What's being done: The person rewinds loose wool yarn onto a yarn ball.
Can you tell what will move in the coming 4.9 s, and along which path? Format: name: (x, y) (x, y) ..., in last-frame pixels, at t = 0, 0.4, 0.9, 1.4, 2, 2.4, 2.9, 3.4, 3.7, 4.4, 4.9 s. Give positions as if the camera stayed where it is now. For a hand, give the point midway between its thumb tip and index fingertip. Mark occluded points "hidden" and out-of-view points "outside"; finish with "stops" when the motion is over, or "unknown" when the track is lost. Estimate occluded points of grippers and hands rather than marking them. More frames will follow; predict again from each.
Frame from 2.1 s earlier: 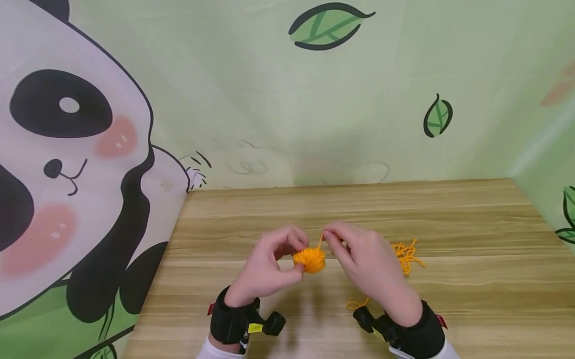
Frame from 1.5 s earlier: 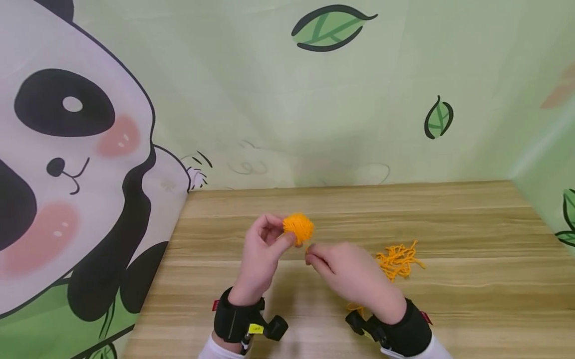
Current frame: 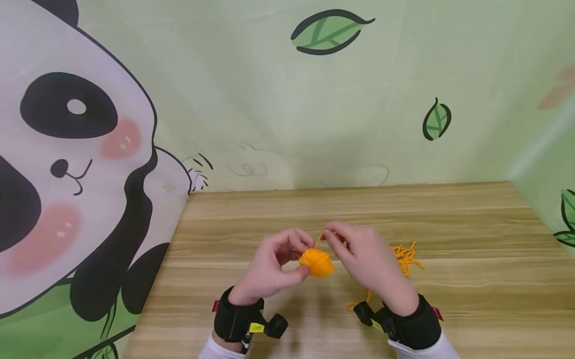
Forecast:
orange yarn ball: (316, 262) (292, 222) (307, 241) (312, 254) (306, 242) (293, 223) (311, 237) (322, 260) (316, 247) (300, 224) (320, 246)
left hand: (302, 256) (284, 223) (299, 241) (301, 251) (294, 238) (285, 223) (302, 238) (306, 257) (307, 238) (295, 221) (312, 239)
right hand: (316, 233) (308, 260) (311, 249) (316, 237) (313, 242) (307, 261) (311, 249) (315, 235) (319, 230) (306, 254) (321, 232)

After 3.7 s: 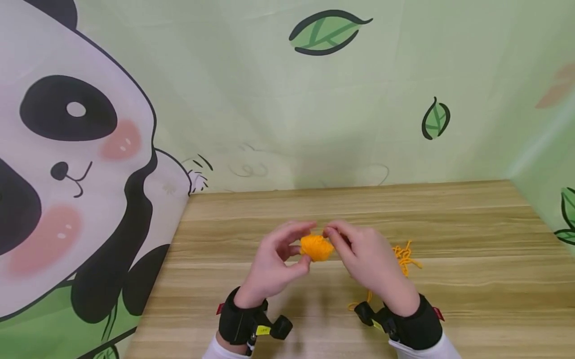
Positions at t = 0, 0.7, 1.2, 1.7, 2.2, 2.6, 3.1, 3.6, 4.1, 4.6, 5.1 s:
orange yarn ball: (316, 247) (300, 224) (320, 246) (313, 242) (291, 220) (310, 240) (314, 252) (301, 231) (297, 226) (314, 242) (318, 252)
loose orange yarn: (403, 258) (403, 258) (403, 258) (403, 258) (403, 258) (397, 268) (371, 300) (391, 266) (355, 311) (363, 301) (362, 297)
left hand: (307, 238) (295, 221) (311, 239) (305, 236) (286, 218) (303, 237) (306, 246) (294, 227) (292, 224) (306, 239) (309, 246)
right hand: (318, 230) (306, 254) (321, 232) (318, 230) (308, 259) (315, 237) (315, 233) (308, 252) (310, 260) (320, 235) (320, 230)

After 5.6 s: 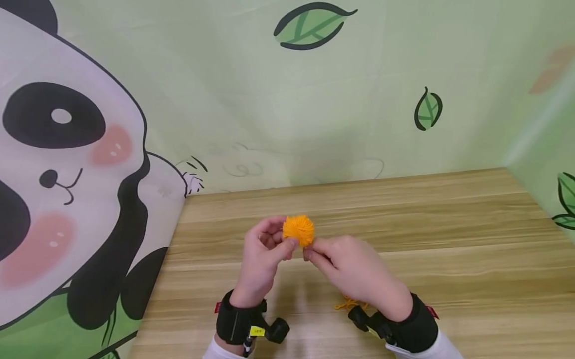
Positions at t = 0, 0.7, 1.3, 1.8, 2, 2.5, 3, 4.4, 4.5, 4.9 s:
orange yarn ball: (298, 230) (306, 229) (317, 248) (308, 240) (305, 235) (302, 229) (311, 244) (292, 223) (293, 223) (304, 237)
loose orange yarn: (351, 303) (345, 298) (354, 292) (352, 296) (347, 299) (347, 304) (352, 297) (347, 303) (346, 304) (353, 298)
left hand: (292, 227) (299, 229) (305, 244) (298, 236) (297, 232) (293, 228) (304, 240) (285, 222) (285, 222) (295, 234)
right hand: (302, 252) (305, 246) (315, 227) (310, 255) (308, 260) (309, 260) (310, 238) (306, 262) (304, 261) (311, 241)

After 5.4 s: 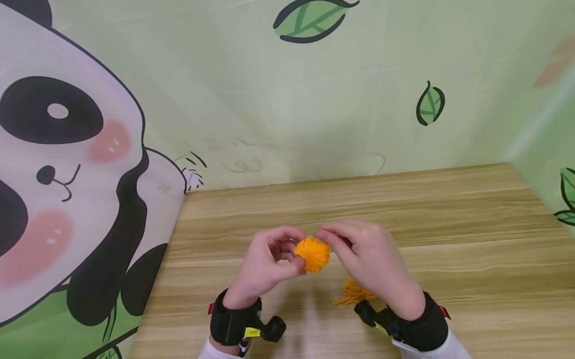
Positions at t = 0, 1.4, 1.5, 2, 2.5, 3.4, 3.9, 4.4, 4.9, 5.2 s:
orange yarn ball: (312, 254) (294, 219) (298, 221) (321, 250) (304, 239) (287, 219) (308, 246) (310, 255) (302, 248) (295, 233)
loose orange yarn: (356, 293) (341, 304) (343, 304) (353, 294) (353, 294) (348, 303) (352, 296) (352, 295) (350, 297) (348, 308)
left hand: (302, 248) (287, 220) (291, 222) (311, 247) (295, 234) (281, 219) (299, 239) (300, 248) (293, 241) (286, 228)
right hand: (313, 231) (305, 258) (305, 254) (321, 226) (312, 230) (306, 251) (317, 229) (311, 232) (308, 241) (303, 264)

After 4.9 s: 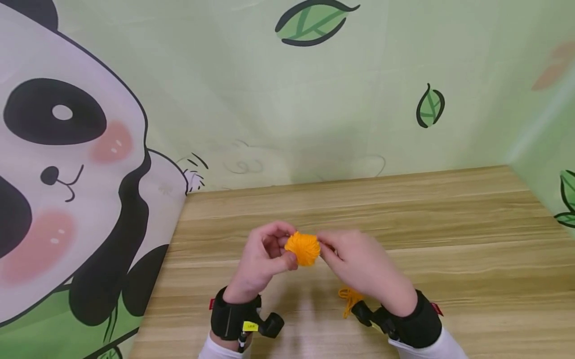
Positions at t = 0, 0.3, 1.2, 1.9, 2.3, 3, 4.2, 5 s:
orange yarn ball: (303, 248) (296, 234) (314, 250) (306, 245) (290, 224) (309, 256) (300, 226) (314, 245)
left hand: (294, 242) (287, 228) (305, 244) (297, 238) (284, 222) (300, 248) (294, 224) (305, 241)
right hand: (309, 242) (304, 264) (319, 236) (309, 234) (302, 257) unknown

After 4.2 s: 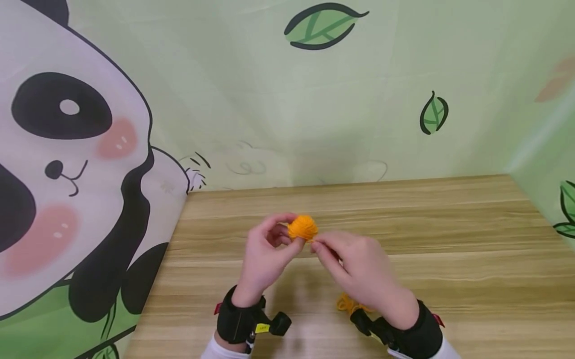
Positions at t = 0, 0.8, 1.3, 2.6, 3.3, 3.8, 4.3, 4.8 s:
orange yarn ball: (303, 228) (317, 248) (298, 228) (323, 250) (314, 242) (295, 222) (309, 243) (313, 255)
loose orange yarn: (349, 303) (357, 294) (358, 304) (368, 295) stops
left hand: (297, 226) (308, 243) (291, 224) (315, 246) (304, 239) (289, 222) (301, 241) (305, 249)
right hand: (308, 245) (316, 229) (307, 245) (325, 229) (315, 239) (310, 258) (318, 237) (317, 232)

